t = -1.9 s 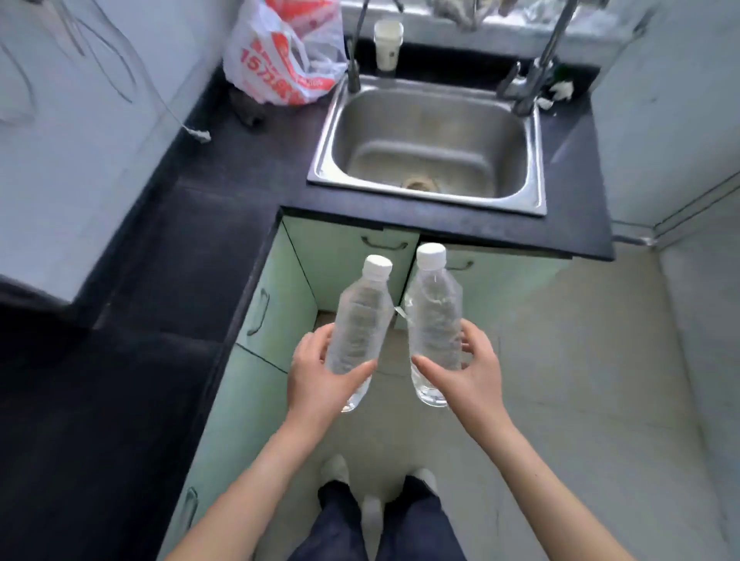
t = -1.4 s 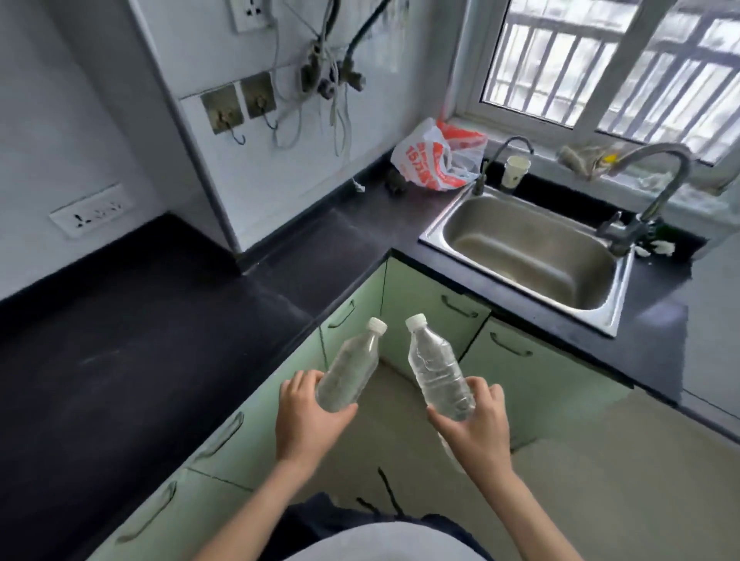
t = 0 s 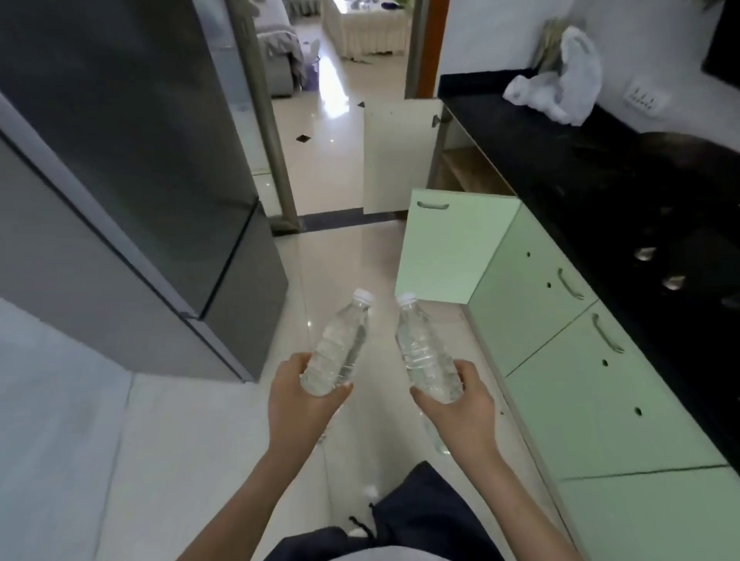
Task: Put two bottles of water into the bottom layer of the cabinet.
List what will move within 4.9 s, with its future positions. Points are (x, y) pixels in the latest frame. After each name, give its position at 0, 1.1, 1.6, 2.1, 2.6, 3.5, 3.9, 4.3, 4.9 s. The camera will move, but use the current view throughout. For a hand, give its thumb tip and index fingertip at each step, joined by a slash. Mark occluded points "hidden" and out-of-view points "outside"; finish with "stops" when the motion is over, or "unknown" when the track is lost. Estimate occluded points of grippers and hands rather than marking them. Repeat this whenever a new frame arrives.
clear water bottle with white cap: (335, 355) (327, 123) (365, 93) (402, 89) (420, 138) (441, 213) stops
clear water bottle with white cap: (428, 362) (364, 94) (390, 69) (421, 65) (434, 129) (449, 219) (458, 215) stops
left hand: (350, 385)/(326, 366) (335, 128)/(322, 123) (368, 98)/(364, 95) (398, 92)/(398, 90) (416, 141)/(418, 137) (438, 219)/(438, 215) stops
right hand: (413, 394)/(438, 374) (362, 137)/(377, 131) (387, 108)/(396, 111) (413, 99)/(422, 103) (424, 152)/(432, 154) (450, 233)/(455, 237) (463, 230)/(463, 232) (460, 229)/(460, 230) (459, 226)/(468, 229)

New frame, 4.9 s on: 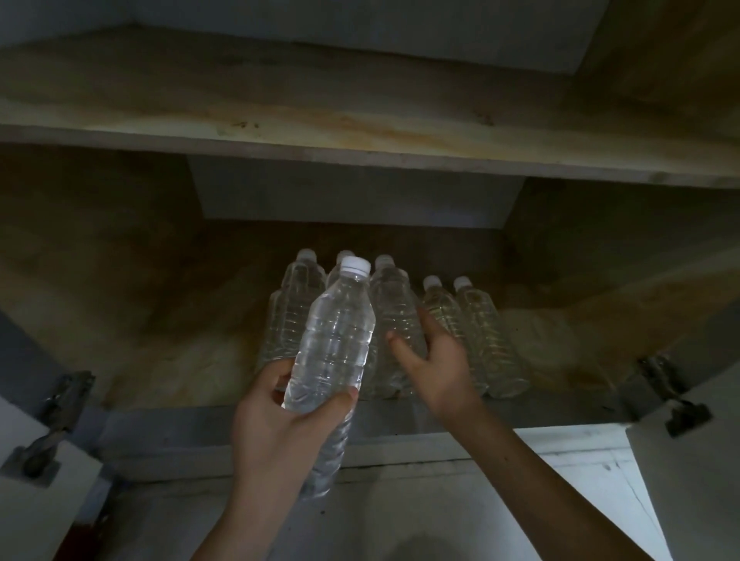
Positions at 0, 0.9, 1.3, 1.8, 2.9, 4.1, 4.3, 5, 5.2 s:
clear water bottle with white cap: (330, 368) (466, 315) (465, 312) (468, 322) (468, 333) (443, 321) stops
left hand: (351, 393)/(324, 379) (504, 325)/(463, 321) (492, 328)/(456, 313) (492, 325)/(454, 310) (484, 405)/(465, 340) (464, 400)/(459, 382) (460, 407)/(460, 423) (457, 382)/(458, 415) (457, 380)/(459, 412)
right hand: (388, 331)/(399, 306) (497, 382)/(506, 355) (496, 378)/(508, 350) (495, 380)/(506, 351) (501, 384)/(504, 355) (498, 385)/(509, 348) (501, 388)/(513, 353) (509, 383)/(514, 357) (509, 383)/(516, 357)

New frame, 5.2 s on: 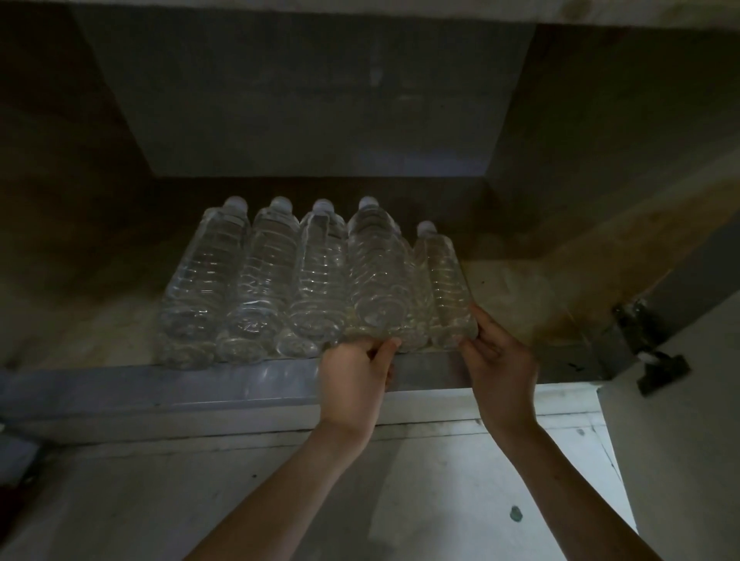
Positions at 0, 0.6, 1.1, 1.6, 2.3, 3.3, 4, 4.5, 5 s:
left hand: (394, 335)/(394, 370) (302, 348)/(310, 381) (303, 342)/(312, 372) (261, 368)/(256, 376) (239, 347)/(240, 372) (202, 325)/(178, 275) (303, 337)/(292, 272) (311, 314)/(306, 267) (314, 315)/(304, 263)
right hand: (460, 338)/(468, 309) (368, 346)/(420, 304) (368, 343)/(420, 302) (350, 365)/(381, 345) (298, 339)/(294, 365) (269, 327)/(263, 277) (355, 337)/(362, 278) (390, 310)/(366, 276) (369, 327)/(369, 270)

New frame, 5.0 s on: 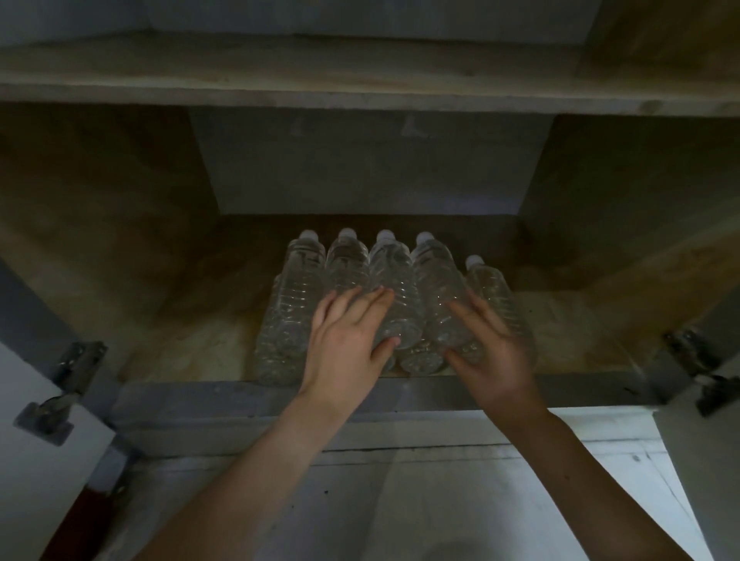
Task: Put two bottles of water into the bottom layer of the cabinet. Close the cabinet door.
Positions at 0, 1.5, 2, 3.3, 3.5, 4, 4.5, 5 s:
light green cabinet door: (705, 468) (705, 468) (705, 468) (705, 468) (705, 468) (705, 468) outside outside
left hand: (396, 336)/(386, 290) (433, 352)/(433, 302) (432, 352)/(427, 311) unknown
right hand: (443, 347)/(446, 297) (474, 361)/(502, 317) (455, 364)/(483, 318) unknown

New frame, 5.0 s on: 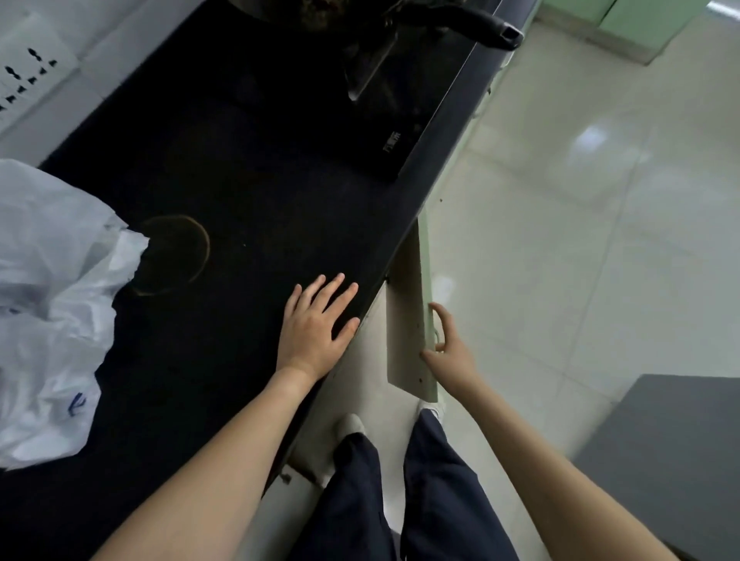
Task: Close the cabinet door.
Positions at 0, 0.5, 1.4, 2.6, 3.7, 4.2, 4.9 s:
light green cabinet door: (412, 318) (375, 323) (371, 311) (381, 299) stops
light green cabinet door: (277, 515) (277, 515) (277, 515) (277, 515) outside (299, 472) (289, 460)
left hand: (352, 316)/(350, 285) (353, 315)/(351, 285) (350, 317)/(350, 286) outside outside (365, 448)/(323, 492) (317, 405)/(288, 456)
right hand: (426, 353)/(430, 302) (361, 351)/(381, 301) (361, 338)/(369, 299) (296, 487)/(252, 467) (295, 459)/(247, 473) (307, 399)/(267, 403) (307, 394)/(267, 397)

